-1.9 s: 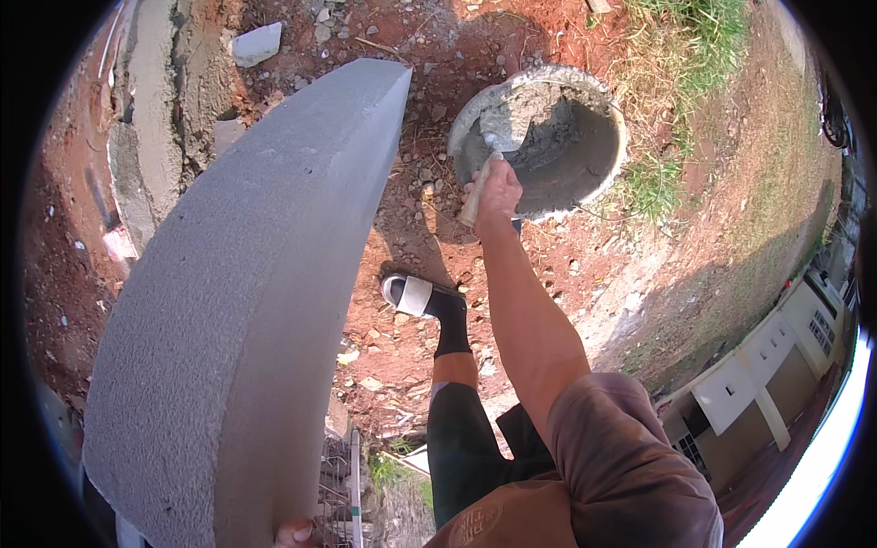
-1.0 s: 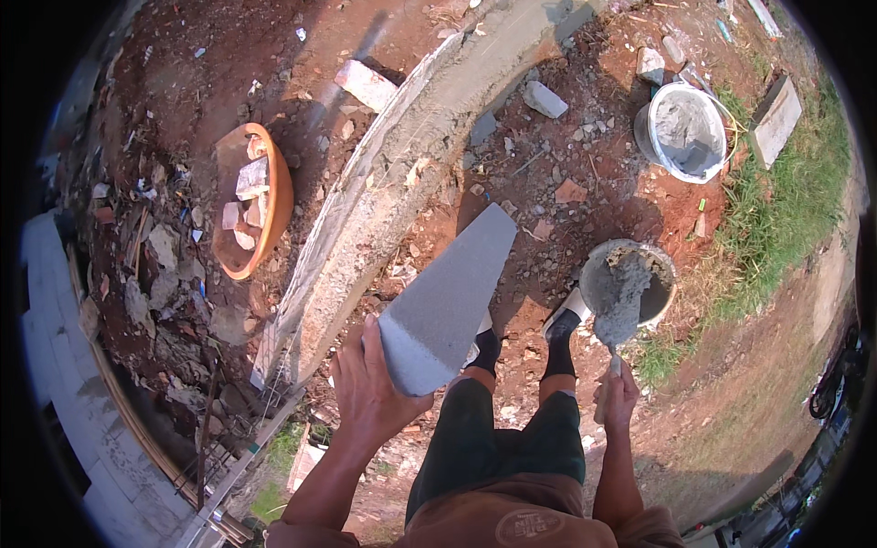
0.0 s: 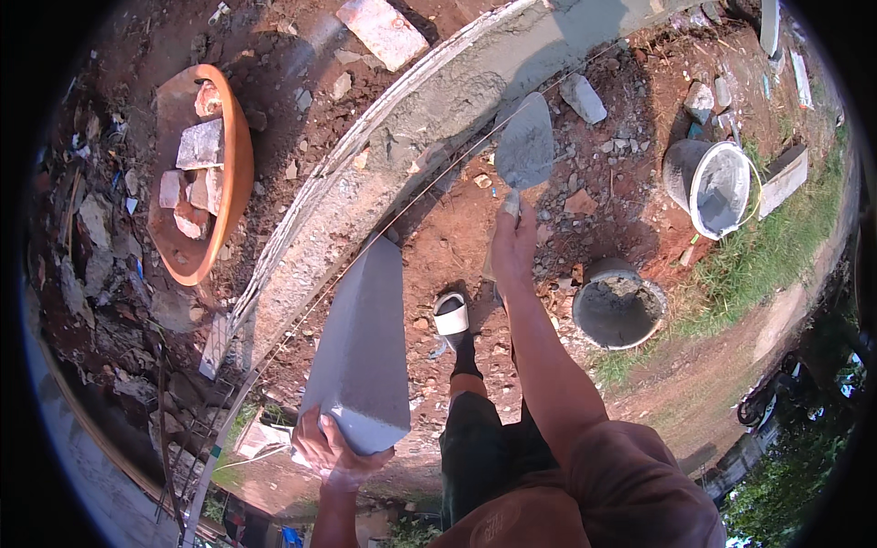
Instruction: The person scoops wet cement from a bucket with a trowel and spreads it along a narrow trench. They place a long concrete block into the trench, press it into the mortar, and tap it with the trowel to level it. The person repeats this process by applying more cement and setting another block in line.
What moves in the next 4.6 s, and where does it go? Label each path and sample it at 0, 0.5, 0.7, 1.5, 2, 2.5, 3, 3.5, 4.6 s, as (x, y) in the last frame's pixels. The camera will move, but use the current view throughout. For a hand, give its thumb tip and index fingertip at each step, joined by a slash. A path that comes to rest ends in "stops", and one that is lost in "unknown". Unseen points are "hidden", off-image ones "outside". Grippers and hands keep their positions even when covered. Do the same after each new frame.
long grey concrete block: (362, 349) (360, 342) (357, 342) (338, 315) (348, 291) (338, 290) (331, 300) (319, 328) (322, 309)
trowel with wooden handle: (522, 155) (569, 84) (519, 118) (626, 366) (619, 305) (615, 292) (601, 299) (620, 314) (580, 80)
left hand: (388, 436)/(324, 414) (385, 446)/(314, 416) (383, 450)/(307, 416) (340, 409)/(270, 367) (353, 363)/(290, 318) (341, 364)/(285, 310) (328, 384)/(268, 335) (344, 401)/(255, 348) (347, 397)/(250, 335)
right hand: (498, 205)/(510, 196) (585, 124)/(588, 111) (575, 144)/(574, 128) (615, 396)/(615, 397) (605, 331)/(606, 331) (596, 306)/(598, 308) (591, 314)/(585, 313) (603, 345)/(602, 335) (607, 120)/(607, 115)

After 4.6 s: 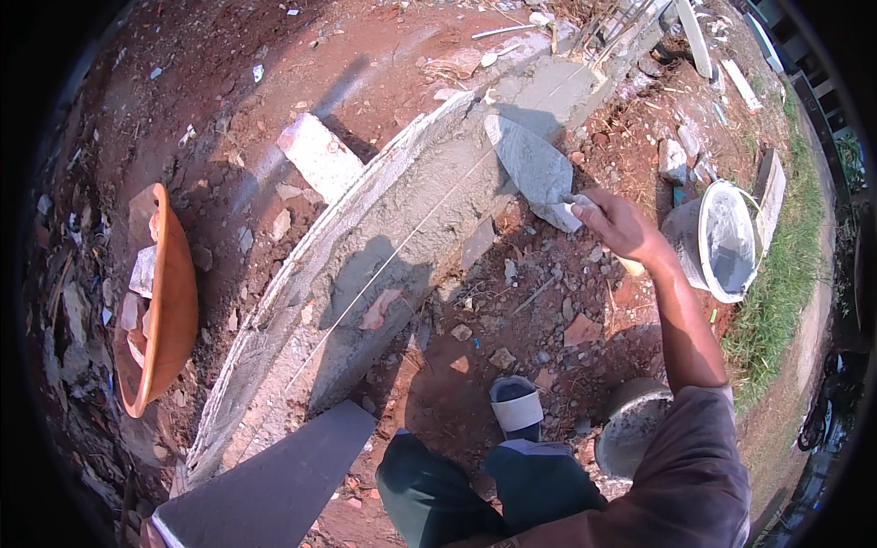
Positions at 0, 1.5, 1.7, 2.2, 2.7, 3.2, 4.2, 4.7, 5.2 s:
long grey concrete block: (267, 486) (299, 510) (295, 497) (337, 527) (285, 547) stops
trowel with wooden handle: (537, 173) (750, 420) (745, 423) (722, 387) (719, 281) (667, 377) (571, 402) (616, 327) (646, 351)
dark grey mortar bucket: (633, 430) (633, 430) (633, 430) (633, 430) (585, 351) (588, 358) (570, 363) (590, 366) (578, 362)
left hand: outside/(148, 489) outside outside/(191, 542) outside/(379, 531) (593, 375)/(548, 316) (620, 327)/(583, 331) (570, 325)/(546, 347) (561, 341)/(539, 364) (562, 331)/(533, 353)
right hand: (580, 210)/(580, 207) (727, 475)/(729, 471) (718, 466)/(725, 462) (710, 451)/(706, 445) (713, 368)/(712, 355) (674, 424)/(678, 418) (574, 437)/(571, 440) (606, 404)/(590, 381) (628, 430)/(627, 406)

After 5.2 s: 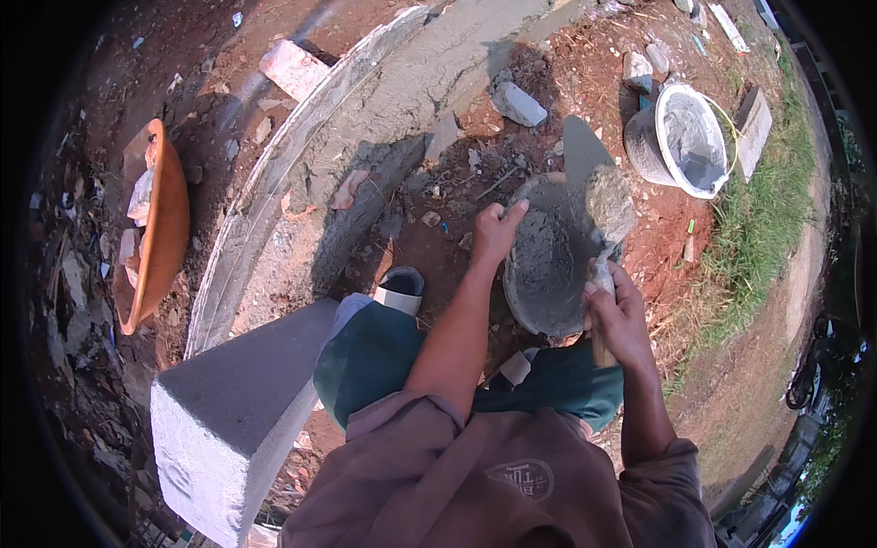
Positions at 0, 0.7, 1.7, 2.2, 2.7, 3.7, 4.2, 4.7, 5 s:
trowel with wooden handle: (599, 205) (588, 259) (588, 296) (531, 33) (619, 271) (535, 301) (583, 280) (583, 160) (616, 55)
dark grey mortar bucket: (554, 256) (562, 270) (566, 263) (556, 275) (564, 258) (577, 276) (577, 261) (586, 275) (560, 267)
left hand: (525, 206)/(499, 230) (550, 220)/(519, 234) (548, 205)/(522, 223) (560, 210)/(535, 227) (547, 197)/(518, 215) (582, 225)/(560, 233) (545, 207)/(522, 233) (540, 261)/(510, 255) (574, 285)/(527, 250)
right hand: (589, 284)/(589, 267) (594, 293)/(600, 291) (614, 352)/(608, 355) (520, 31)/(520, 46) (641, 329)/(634, 329) (531, 325)/(530, 330) (588, 337)/(580, 325) (600, 247)/(582, 235) (625, 98)/(612, 110)

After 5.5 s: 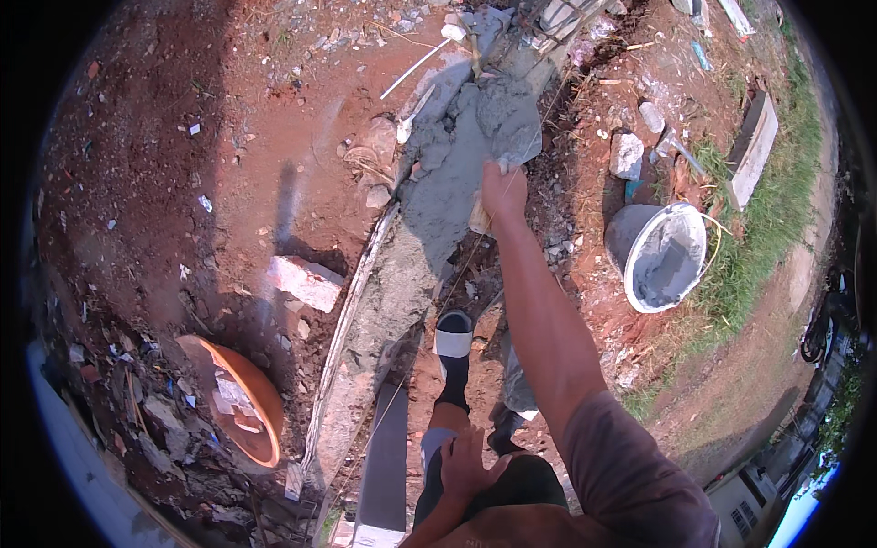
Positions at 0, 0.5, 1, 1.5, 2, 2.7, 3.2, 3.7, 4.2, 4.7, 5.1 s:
trowel with wooden handle: (506, 134) (516, 108) (474, 206) (445, 262) (610, 400) outside outside (670, 545) outside (516, 440) (427, 353)
dark grey mortar bucket: (518, 384) (518, 384) (518, 384) (518, 384) (538, 369) outside outside outside outside (488, 484) (462, 459)
left hand: (506, 456)/(479, 432) (501, 454)/(472, 429) (500, 455)/(472, 431) (501, 459)/(473, 437) (511, 383)/(486, 364) outside outside outside outside (451, 502)/(461, 501) (441, 487)/(447, 493)
right hand: (487, 161)/(494, 168) (534, 125)/(532, 145) (508, 226)/(519, 243) (473, 294)/(483, 301) (616, 444)/(615, 442) outside outside (663, 547)/(667, 536) outside (517, 480)/(516, 472) (403, 378)/(405, 378)

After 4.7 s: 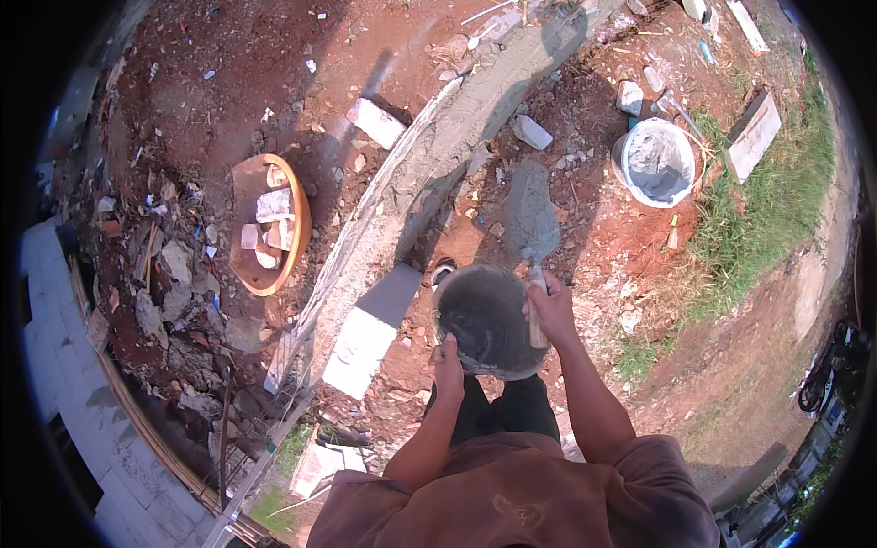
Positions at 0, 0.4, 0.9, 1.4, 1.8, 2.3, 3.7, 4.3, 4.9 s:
trowel with wooden handle: (532, 230) (466, 178) (477, 149) (477, 152) (548, 265) (564, 274) (508, 334) (531, 152) (507, 139)
dark grey mortar bucket: (491, 322) (468, 314) (468, 310) (476, 295) (491, 289) (506, 259) (483, 218) (482, 302) (477, 312)
left hand: (449, 335)/(457, 344) (439, 336)/(442, 352) (442, 337)/(444, 349) (450, 320)/(453, 335) (449, 305)/(453, 322) (459, 272)/(435, 312) (429, 288)/(416, 317) (446, 309)/(450, 327) (443, 319)/(448, 329)
right hand: (527, 284)/(526, 282) (441, 196)/(441, 203) (500, 167)/(515, 162) (494, 167)/(504, 181) (588, 302)/(593, 299) (597, 320)/(594, 312) (544, 397)/(534, 390) (522, 188)/(517, 190) (517, 167)/(526, 176)

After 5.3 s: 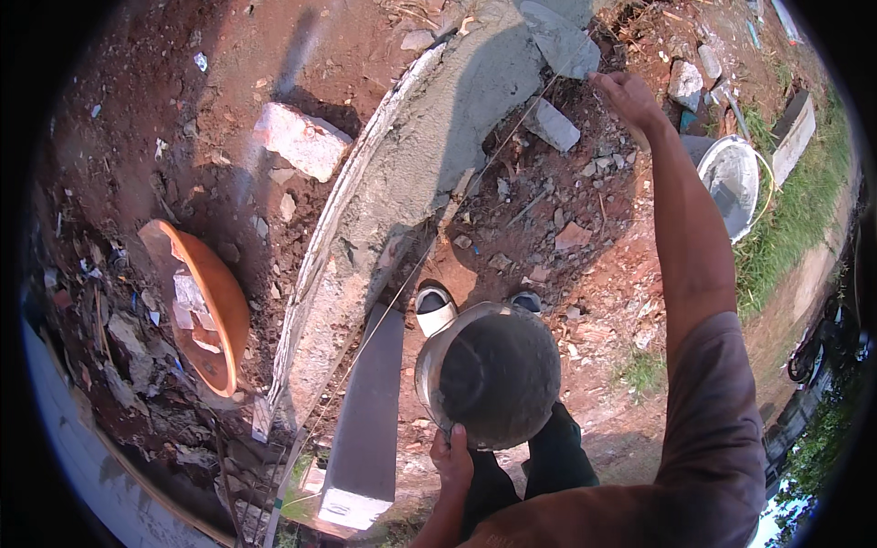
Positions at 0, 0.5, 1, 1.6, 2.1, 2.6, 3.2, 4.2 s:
long grey concrete block: (367, 418) (367, 418) (367, 418) (367, 418) (367, 418) (359, 406) (354, 405) (355, 396)
trowel with wooden handle: (566, 45) (471, 187) (735, 305) (739, 426) (761, 382) (763, 404) (679, 434) (695, 208)
dark grey mortar bucket: (488, 375) (495, 374) (549, 335) (95, 205) (108, 255) stops
left hand: (457, 427)/(461, 422) (465, 431)/(470, 438) (381, 532)/(408, 541) unknown
right hand: (591, 76)/(602, 92) (493, 221)/(499, 233) (735, 337)/(731, 339) (727, 454)/(715, 452) (757, 414)/(747, 416) (754, 433)/(746, 440) (674, 458)/(671, 467) (694, 219)/(691, 227)

